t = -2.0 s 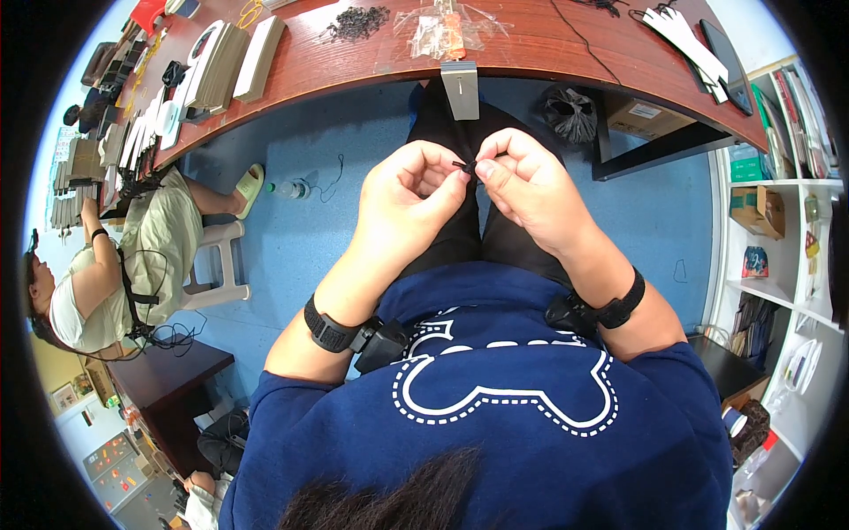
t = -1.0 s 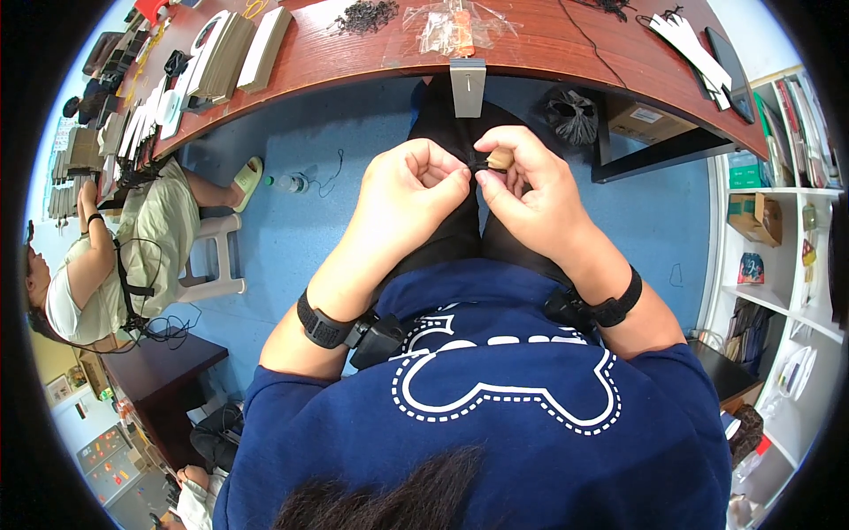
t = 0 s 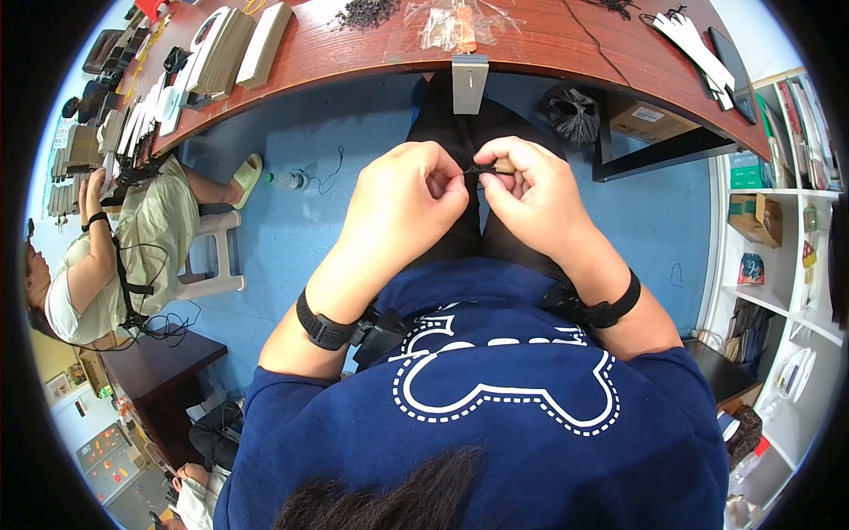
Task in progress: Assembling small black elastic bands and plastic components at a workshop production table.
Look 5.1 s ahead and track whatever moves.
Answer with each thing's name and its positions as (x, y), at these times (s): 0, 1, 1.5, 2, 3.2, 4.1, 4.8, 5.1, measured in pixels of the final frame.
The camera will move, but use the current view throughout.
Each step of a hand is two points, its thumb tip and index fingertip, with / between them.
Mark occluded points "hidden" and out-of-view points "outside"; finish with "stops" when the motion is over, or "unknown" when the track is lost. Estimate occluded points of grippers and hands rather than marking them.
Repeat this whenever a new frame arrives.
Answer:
black elastic cord with clasp: (475, 170) (477, 179) (479, 169) (473, 166) (476, 167) (470, 168) (473, 139) (492, 97)
left hand: (454, 181)/(447, 177) (456, 171)/(454, 168) (469, 179)/(465, 168) (455, 173)/(451, 167) (458, 170)/(461, 145) (451, 168)/(451, 162) (465, 176)/(463, 177) (444, 129)/(441, 107)
right hand: (485, 179)/(485, 168) (484, 188)/(480, 196) (481, 175)/(478, 181) (484, 175)/(488, 170) (485, 168)/(477, 170) (485, 173)/(476, 177) (476, 105)/(466, 101) (491, 108)/(488, 90)

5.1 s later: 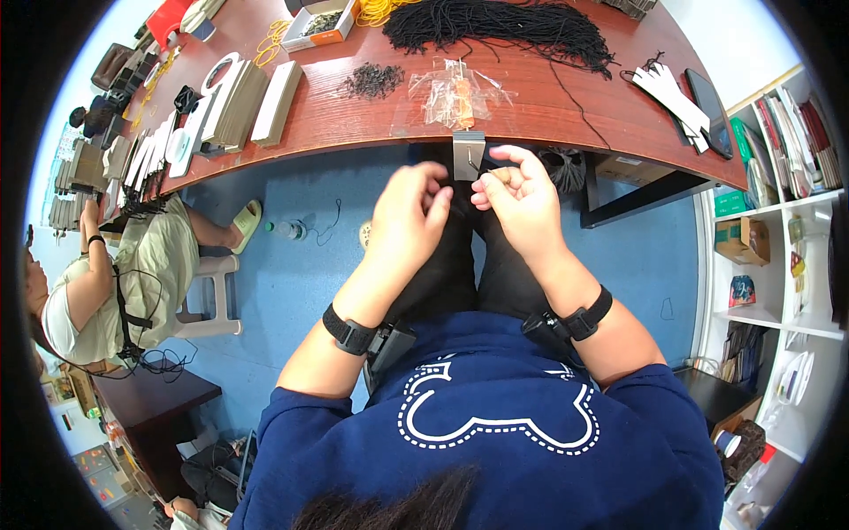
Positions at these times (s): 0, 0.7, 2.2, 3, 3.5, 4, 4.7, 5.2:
black elastic cord with clasp: (487, 166) (483, 190) hidden hidden hidden hidden hidden hidden
light grey paper tag: (467, 159) (477, 175) (500, 281) (525, 264) (566, 171) (668, 85) hidden hidden
stack of dark grey tags: hidden hidden (208, 126) (208, 126) (208, 126) (216, 114) (225, 102) (220, 105)
left hand: (444, 195)/(441, 175) (459, 185)/(458, 176) (477, 258)/(485, 247) (418, 181)/(423, 187) (357, 157)/(369, 158) (201, 117)/(200, 105) (219, 127)/(210, 123) (216, 125)/(208, 123)
right hand: (486, 177)/(483, 159) (487, 192)/(487, 205) (478, 252)/(474, 236) (488, 241)/(486, 239) (570, 197)/(565, 163) (679, 93)/(686, 80) (526, 212)/(518, 197) (510, 235)/(502, 225)

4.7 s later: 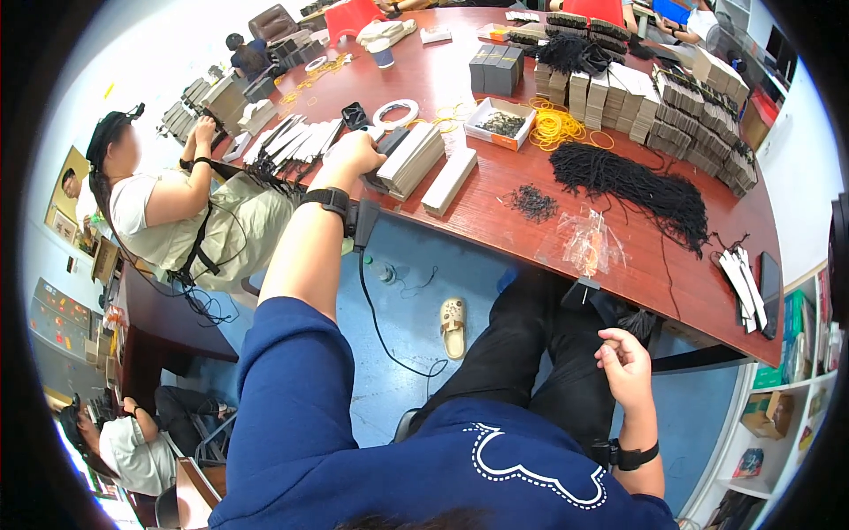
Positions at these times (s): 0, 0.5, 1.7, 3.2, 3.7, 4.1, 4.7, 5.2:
stack of dark grey tags: (391, 142) (388, 143) (467, 195) (584, 309) (592, 287) stops
light grey paper tag: hidden hidden hidden hidden hidden (453, 160) (560, 322) (572, 310)
left hand: (380, 162)/(372, 153) (381, 160)/(372, 153) (493, 211)/(474, 181) (563, 310)/(565, 294) (560, 279)/(554, 267) (452, 175)/(439, 156) (559, 329)/(555, 325) (571, 313)/(570, 309)
right hand: (602, 349)/(601, 335) (583, 363)/(580, 353) (570, 372)/(566, 366) (573, 321)/(578, 311) (572, 301)/(585, 305) (573, 331)/(578, 334) (573, 325)/(574, 319) (581, 313)/(585, 313)

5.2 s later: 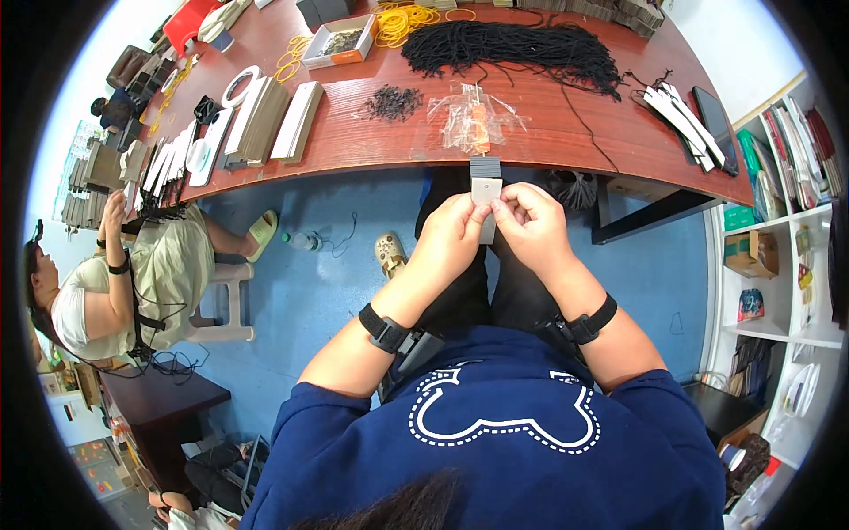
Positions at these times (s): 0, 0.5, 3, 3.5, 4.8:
black elastic cord: (590, 134) (590, 134) (590, 134) (597, 149) (480, 240)
left hand: (485, 206)/(484, 202) outside outside/(157, 521) (533, 237)/(552, 234) (468, 236)/(474, 228)
right hand: (496, 202)/(501, 201) (565, 191)/(575, 179) unknown

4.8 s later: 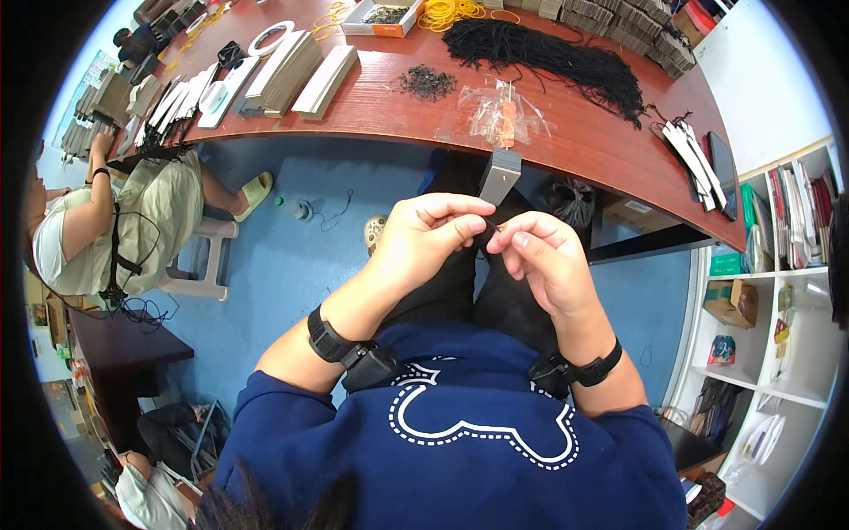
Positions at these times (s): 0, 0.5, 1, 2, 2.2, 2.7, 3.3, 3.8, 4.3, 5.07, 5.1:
black elastic cord: (491, 227) (494, 223) (504, 213) (504, 222) (500, 224) (495, 234) (492, 221) (492, 238) (478, 248) (486, 242) (486, 242)
left hand: (480, 221)/(486, 215) (486, 213)/(483, 209) (389, 75)/(380, 73) (490, 224)/(477, 221) (482, 228)/(473, 227) (481, 231)/(493, 212) (491, 231)/(500, 217) (480, 231)/(477, 228) (484, 251)/(480, 259) (482, 248)/(476, 249) (483, 248)/(478, 249)
right hand: (517, 235)/(503, 237) (503, 218)/(483, 212) (509, 219)/(499, 222) (507, 229)/(501, 237) (504, 228)/(496, 235) (502, 234)/(496, 236) (499, 230)/(495, 231) (503, 246)/(505, 243) (492, 251)/(487, 241) (499, 249)/(502, 244) (499, 249)/(502, 244)

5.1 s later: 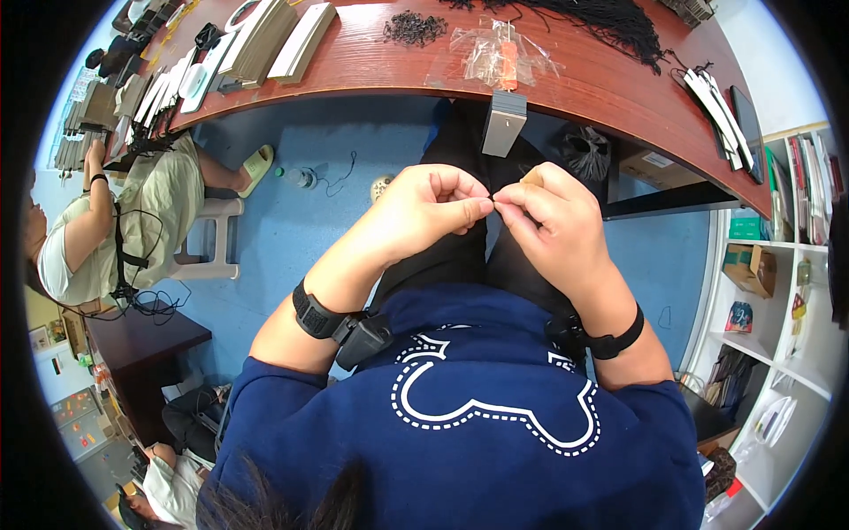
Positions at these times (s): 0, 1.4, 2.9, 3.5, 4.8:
light grey paper tag: (501, 134) (501, 134) (501, 134) (501, 134) (507, 176)
black elastic cord: (492, 199) (501, 199) (500, 189) (511, 137) (516, 169)
small black plastic clasp: hidden (501, 197) (531, 189) hidden hidden
left hand: (488, 205)/(482, 207) (485, 196)/(489, 186) (466, 191)/(463, 188) (472, 186)/(475, 170) (498, 171)/(500, 160)
right hand: (507, 206)/(510, 200) (504, 197)/(503, 192) (546, 189)/(536, 197) (516, 148)/(513, 129) (522, 158)/(517, 180)

